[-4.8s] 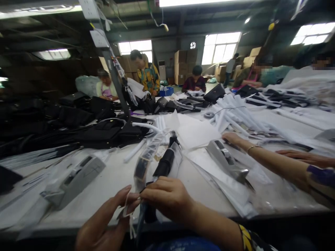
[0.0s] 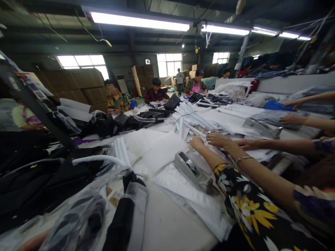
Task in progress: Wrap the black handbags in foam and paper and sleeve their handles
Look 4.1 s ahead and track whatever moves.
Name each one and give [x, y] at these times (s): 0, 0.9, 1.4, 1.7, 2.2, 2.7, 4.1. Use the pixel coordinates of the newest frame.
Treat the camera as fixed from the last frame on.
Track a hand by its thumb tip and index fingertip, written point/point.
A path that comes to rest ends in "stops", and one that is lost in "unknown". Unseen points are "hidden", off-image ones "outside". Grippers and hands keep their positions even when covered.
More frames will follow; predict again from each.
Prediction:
black strap in translucent sleeve: hidden hidden [65, 250] outside outside outside [72, 250]
brown paper strip: hidden hidden [157, 173] [106, 248] outside outside hidden

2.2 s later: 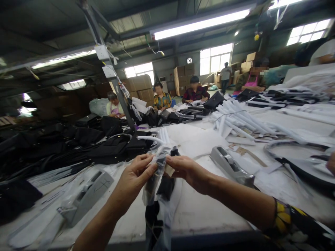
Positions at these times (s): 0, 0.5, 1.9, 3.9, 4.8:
black strap in translucent sleeve: [157, 171] [157, 165] [163, 159] hidden [168, 165]
brown paper strip: [169, 169] [156, 163] hidden hidden [162, 172]
left hand: [156, 164]/[160, 155] [155, 161]/[135, 147] [163, 178]/[154, 156] unknown
right hand: [165, 157]/[161, 169] [168, 154]/[161, 164] [159, 166]/[160, 174] [244, 178]/[244, 183] [164, 174]/[171, 185]

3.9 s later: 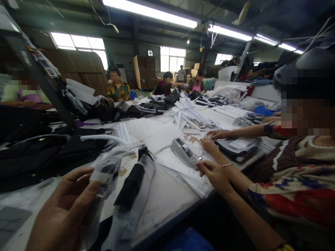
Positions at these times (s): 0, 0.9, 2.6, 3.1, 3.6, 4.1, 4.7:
black strap in translucent sleeve: hidden [125, 172] [121, 173] [111, 178] [124, 172] [119, 174] [120, 172]
right hand: [197, 163]/[197, 167] [119, 186]/[131, 195] unknown

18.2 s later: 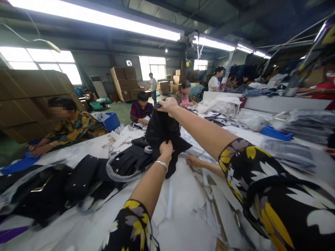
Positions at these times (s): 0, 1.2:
black fabric bag: [165, 136] [174, 120]
left hand: [172, 137]/[171, 137] [169, 128]/[156, 118]
right hand: [158, 98]/[160, 98] [157, 69]/[150, 71]

